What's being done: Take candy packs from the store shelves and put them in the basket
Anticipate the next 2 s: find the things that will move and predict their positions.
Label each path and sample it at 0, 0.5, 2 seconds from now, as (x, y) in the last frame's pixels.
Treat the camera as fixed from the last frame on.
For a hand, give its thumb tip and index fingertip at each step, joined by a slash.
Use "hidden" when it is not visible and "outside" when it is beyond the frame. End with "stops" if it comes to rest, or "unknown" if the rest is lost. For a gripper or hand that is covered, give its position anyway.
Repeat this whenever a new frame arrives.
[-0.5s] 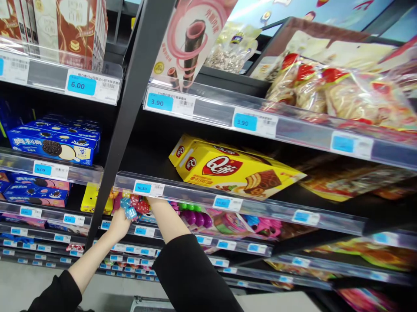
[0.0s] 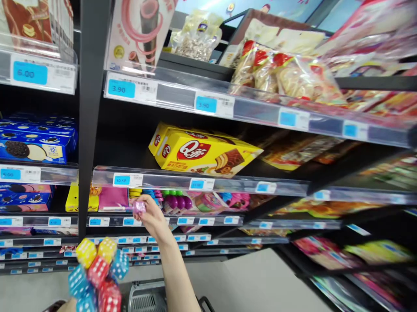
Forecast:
bunch of colorful dice lollipops: (109, 224) (91, 271) outside
purple dice lollipop: (139, 209) (171, 307) outside
right hand: (139, 207)/(136, 200) outside outside

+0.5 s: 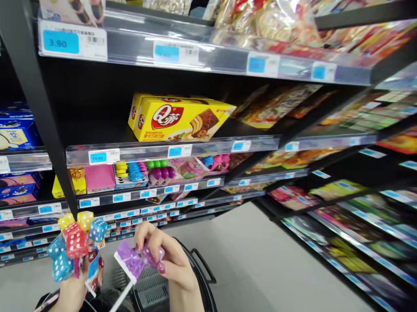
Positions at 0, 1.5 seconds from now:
bunch of colorful dice lollipops: (77, 244) outside
purple dice lollipop: (143, 258) outside
left hand: (90, 256)/(92, 276) outside
right hand: (157, 269)/(154, 264) outside

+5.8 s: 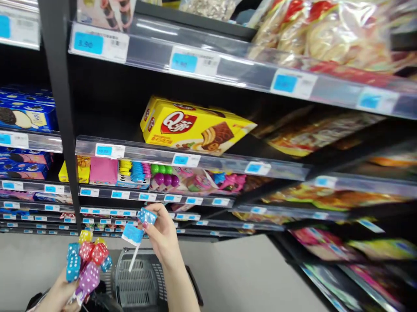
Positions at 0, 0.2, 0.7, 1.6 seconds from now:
bunch of colorful dice lollipops: hidden (97, 261) (105, 260) (162, 294)
purple dice lollipop: hidden (97, 279) (106, 279) hidden
blue dice lollipop: (143, 222) (154, 231) (175, 245) hidden
right hand: (142, 221)/(146, 211) (154, 228)/(158, 219) (182, 243)/(172, 229) (168, 295)/(168, 297)

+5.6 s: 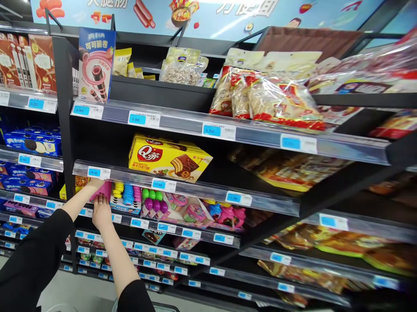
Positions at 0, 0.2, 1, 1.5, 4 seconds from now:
left hand: (112, 177)/(111, 171) (111, 182)/(109, 176) (94, 225)/(90, 240) (97, 246)/(98, 247) unknown
right hand: (93, 212)/(97, 195) (94, 212)/(98, 195) (105, 256)/(96, 256) (109, 278)/(104, 274) unknown

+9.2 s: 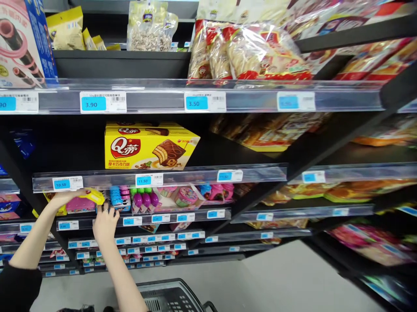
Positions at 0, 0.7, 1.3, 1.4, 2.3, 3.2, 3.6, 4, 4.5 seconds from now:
stack of yellow paddle-shaped candy packs: hidden (91, 259) (95, 263) (93, 264) (82, 265) (81, 269) (79, 271) (80, 275) (77, 275)
yellow paddle-shaped candy pack: hidden hidden hidden hidden (94, 260) (125, 268) (121, 276) (118, 264) (115, 274)
right hand: (100, 215)/(99, 201) (90, 270)/(96, 236) (94, 269)/(99, 241) (91, 271)/(95, 244) (84, 272)/(95, 260) (128, 265)/(123, 291) (125, 272)/(117, 298) (122, 255)/(115, 281) (119, 269)/(109, 298)

